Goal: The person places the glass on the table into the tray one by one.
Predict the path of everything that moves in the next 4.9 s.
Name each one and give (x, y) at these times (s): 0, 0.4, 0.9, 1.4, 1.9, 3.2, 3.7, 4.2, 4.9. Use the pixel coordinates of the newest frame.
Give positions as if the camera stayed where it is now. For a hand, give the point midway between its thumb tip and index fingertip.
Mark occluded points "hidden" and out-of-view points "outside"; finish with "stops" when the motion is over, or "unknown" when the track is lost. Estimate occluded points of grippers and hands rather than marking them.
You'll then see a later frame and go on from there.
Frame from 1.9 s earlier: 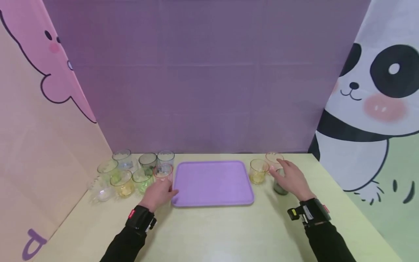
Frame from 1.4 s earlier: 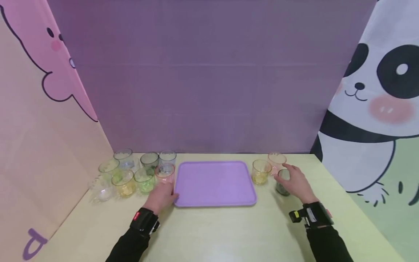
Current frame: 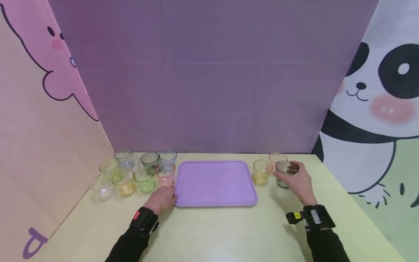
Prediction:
gray glass: (285, 174) (278, 168) (250, 164) (239, 164) (237, 161) (240, 160) stops
right hand: (284, 166) (276, 161) (247, 159) (236, 158) (236, 157) (241, 157) (242, 154) (243, 148) (247, 143)

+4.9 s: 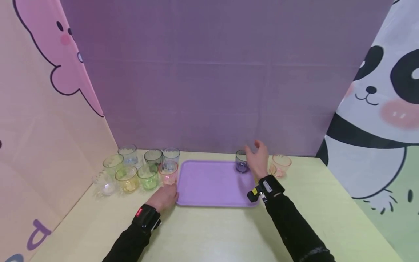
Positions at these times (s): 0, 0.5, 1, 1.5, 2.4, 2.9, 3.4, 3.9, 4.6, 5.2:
yellow glass: (265, 173) (265, 173) (265, 173) (265, 173) (265, 172) (263, 170) (259, 172) (251, 175) (247, 175) (248, 174)
right hand: (252, 144) (263, 148) (269, 160) (266, 163) (266, 167) (263, 164) (255, 167) (249, 170) (245, 170) (245, 170)

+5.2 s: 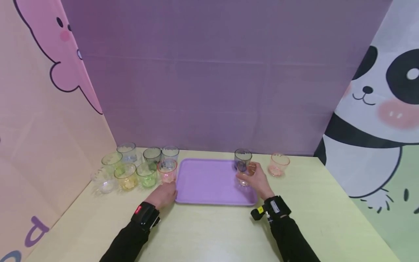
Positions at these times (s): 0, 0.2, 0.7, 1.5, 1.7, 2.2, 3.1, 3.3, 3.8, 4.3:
right hand: (244, 168) (244, 168) (245, 167) (258, 158) (270, 155) (289, 156) (284, 161) (283, 160) (280, 161) (279, 158)

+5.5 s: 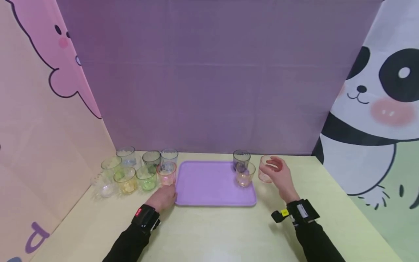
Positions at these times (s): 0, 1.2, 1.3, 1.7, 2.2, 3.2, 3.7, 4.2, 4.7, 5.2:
pink glass: (269, 169) (259, 180) (258, 181) (253, 186) (249, 189) stops
left hand: (178, 192) (178, 192) (178, 192) (178, 192) (177, 192) (178, 193) (178, 193) (178, 194) (176, 191) (179, 184)
right hand: (268, 160) (256, 178) (255, 180) (252, 185) (249, 189) (253, 188) (260, 187) (256, 190) stops

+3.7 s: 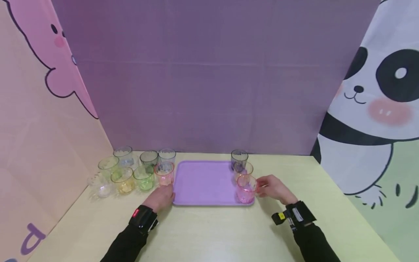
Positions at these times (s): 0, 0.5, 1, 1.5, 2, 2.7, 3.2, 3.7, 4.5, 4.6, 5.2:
pink glass: (164, 174) (164, 174) (164, 174) (164, 174) (164, 174) (165, 174) (168, 172) (181, 165) (204, 159) (210, 157) (218, 158)
left hand: (175, 193) (175, 194) (174, 191) (176, 184) (170, 166) (169, 170) (172, 168) (183, 162) (207, 156) (212, 154) (221, 155)

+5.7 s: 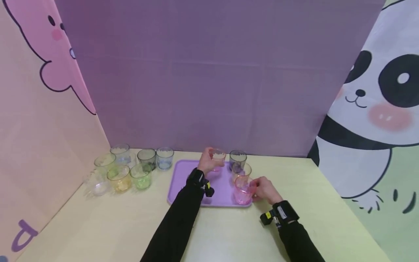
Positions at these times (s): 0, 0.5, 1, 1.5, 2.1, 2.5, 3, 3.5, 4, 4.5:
left hand: (220, 157) (222, 159) (222, 159) (220, 159) (210, 161) (206, 159) (192, 152) (175, 151) (170, 151) (169, 151)

